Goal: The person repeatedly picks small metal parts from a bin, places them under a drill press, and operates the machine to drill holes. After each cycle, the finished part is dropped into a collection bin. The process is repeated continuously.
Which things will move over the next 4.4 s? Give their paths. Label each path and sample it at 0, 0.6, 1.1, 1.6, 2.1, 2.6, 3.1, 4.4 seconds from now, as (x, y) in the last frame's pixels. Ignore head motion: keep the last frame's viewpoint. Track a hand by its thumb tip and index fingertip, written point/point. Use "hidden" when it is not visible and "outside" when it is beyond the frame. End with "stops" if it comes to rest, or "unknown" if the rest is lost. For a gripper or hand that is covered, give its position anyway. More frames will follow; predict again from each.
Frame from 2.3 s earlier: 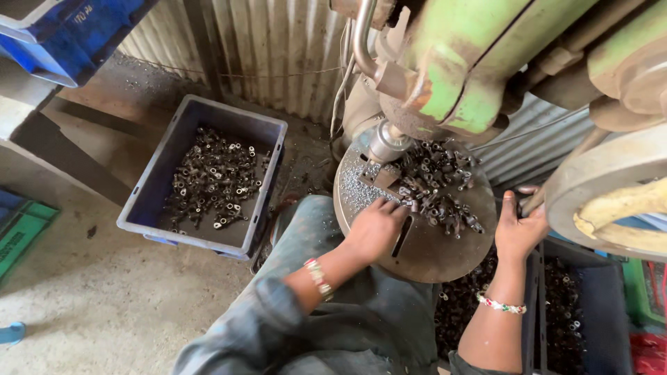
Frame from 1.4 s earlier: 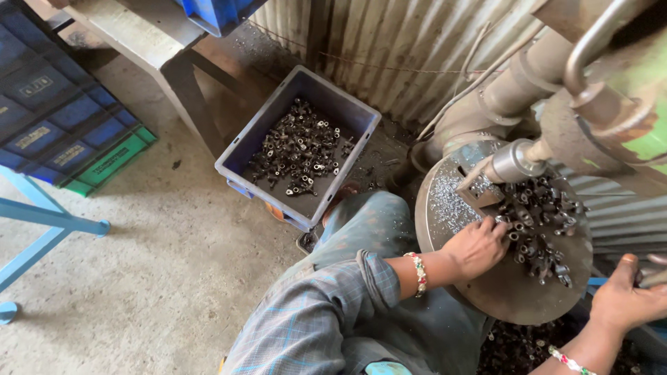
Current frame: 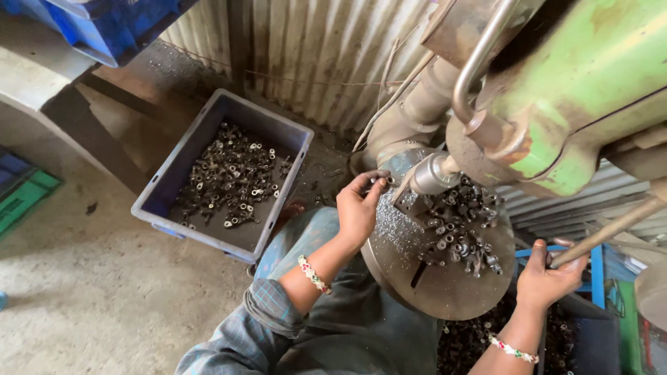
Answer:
drill press feed lever: (607, 231) (625, 208) (610, 212) (598, 234) (594, 236) (586, 255) (578, 274) (577, 240)
small dark metal part: (379, 182) (398, 188) (396, 181) (359, 162) (389, 183) (401, 180) (394, 181) hidden
left hand: (381, 182)/(384, 175) (397, 185)/(396, 185) (396, 180)/(396, 180) (354, 148)/(351, 162) (394, 173)/(378, 185) (405, 174)/(396, 183) (392, 171)/(380, 183) (386, 218)/(389, 215)
right hand: (538, 242)/(556, 246) (554, 201)/(564, 187) (557, 207)/(555, 204) (544, 250)/(539, 245) (544, 249)/(540, 242) (565, 141)/(562, 145) (548, 274)/(557, 266) (535, 237)/(548, 236)

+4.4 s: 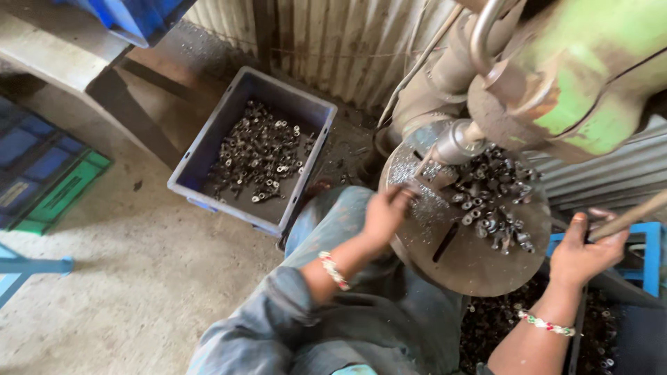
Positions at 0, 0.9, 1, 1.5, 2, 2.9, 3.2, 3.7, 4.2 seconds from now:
drill press feed lever: (628, 218) outside outside outside (659, 213) (658, 174) (622, 238) (604, 236) (583, 240)
small dark metal part: (406, 192) (424, 159) (423, 160) (399, 140) (413, 149) (420, 156) (364, 140) hidden hidden
left hand: (410, 193)/(414, 191) (422, 153)/(429, 153) (422, 155)/(426, 155) (404, 136)/(401, 142) (418, 138)/(404, 152) (424, 146)/(413, 151) (374, 129)/(370, 148) (433, 220)/(437, 210) (458, 212)/(456, 198)
right hand: (578, 215)/(594, 214) (605, 185)/(617, 181) (617, 147)/(627, 143) (596, 205)/(589, 199) (587, 232)/(580, 225) (603, 158)/(595, 158) (590, 243)/(601, 234) (559, 229)/(582, 226) (558, 228)/(574, 225)

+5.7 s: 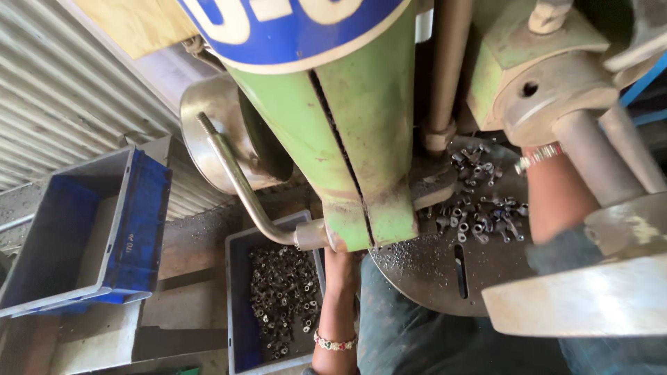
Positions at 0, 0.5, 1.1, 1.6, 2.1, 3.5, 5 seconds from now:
drill press feed lever: hidden (566, 190) (527, 107) (551, 125) (577, 145) (610, 126) (513, 110)
small dark metal part: hidden (344, 222) (346, 228) (349, 231) (364, 235) (319, 212) hidden
left hand: (349, 232)/(348, 222) (340, 215)/(342, 213) (341, 215)/(347, 223) (346, 223)/(348, 226) (357, 221)/(360, 228) (301, 217)/(315, 212) (427, 243)/(413, 220)
right hand: (492, 70)/(503, 47) (538, 183)/(556, 156) (533, 172)/(535, 168) (554, 178)/(555, 176) (559, 169)/(557, 170) (571, 169)/(581, 155) (513, 179)/(526, 155)

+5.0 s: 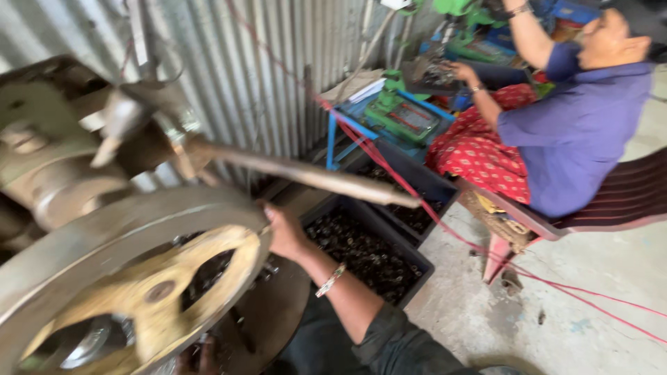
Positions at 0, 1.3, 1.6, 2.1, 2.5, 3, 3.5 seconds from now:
drill press feed lever: (214, 179) (266, 171) (264, 166) (261, 157) (262, 155) (261, 155) hidden
small dark metal part: hidden (129, 342) (127, 343) (106, 357) (122, 337) (141, 328) (140, 320)
left hand: (206, 324)/(184, 309) (125, 345)/(121, 336) (122, 340)/(119, 331) (86, 357)/(100, 367) (103, 334)/(113, 353) (132, 323)/(145, 326) (112, 324)/(129, 323)
right hand: (241, 231)/(243, 209) (253, 189)/(250, 184) (181, 147)/(181, 131) (282, 207)/(277, 185) (276, 216)/(273, 196) (243, 175)/(238, 176) (228, 177)/(225, 180)

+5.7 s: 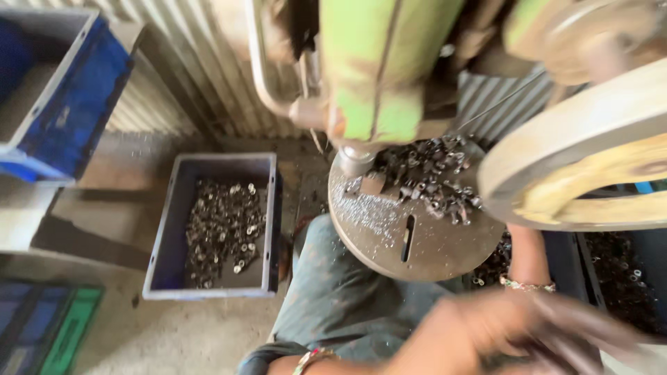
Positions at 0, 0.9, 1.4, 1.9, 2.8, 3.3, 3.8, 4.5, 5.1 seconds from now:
drill press feed lever: hidden hidden (533, 134) (534, 148) hidden hidden hidden hidden (515, 132)
small dark metal part: hidden (361, 230) (339, 195) (336, 180) (330, 178) (334, 181) (279, 182) (190, 184) hidden
right hand: (500, 168)/(515, 155) (488, 165)/(502, 155) (499, 171)/(512, 164) (501, 159)/(512, 152) (493, 182)/(508, 170) (496, 180)/(515, 166) (499, 93)/(522, 70) (497, 189)/(524, 165) (483, 177)/(508, 162)

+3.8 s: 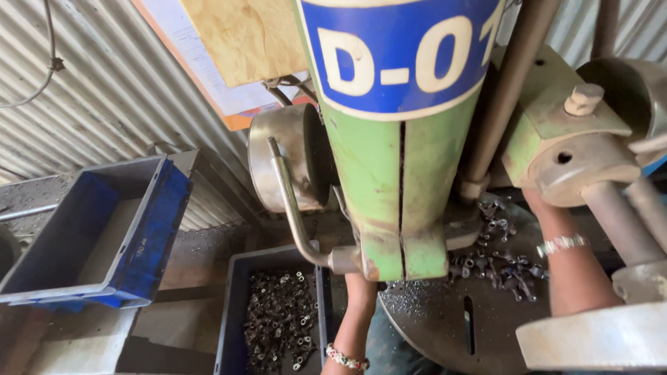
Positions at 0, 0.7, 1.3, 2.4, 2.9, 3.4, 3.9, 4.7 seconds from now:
drill press feed lever: hidden hidden (559, 195) hidden hidden hidden (567, 235) hidden
small dark metal part: (326, 277) (246, 293) hidden hidden hidden hidden hidden hidden
left hand: (374, 251)/(377, 247) (261, 294)/(287, 278) (482, 273)/(483, 252) (358, 255)/(368, 261) (368, 259)/(370, 252) (366, 252)/(369, 255) (356, 242)/(363, 255) (358, 255)/(365, 265)
right hand: (527, 156)/(545, 131) (559, 255)/(580, 227) (537, 245)/(561, 226) (540, 251)/(559, 227) (546, 216)/(559, 194) (516, 187)/(512, 161) (550, 243)/(568, 224) (567, 241)/(575, 228)

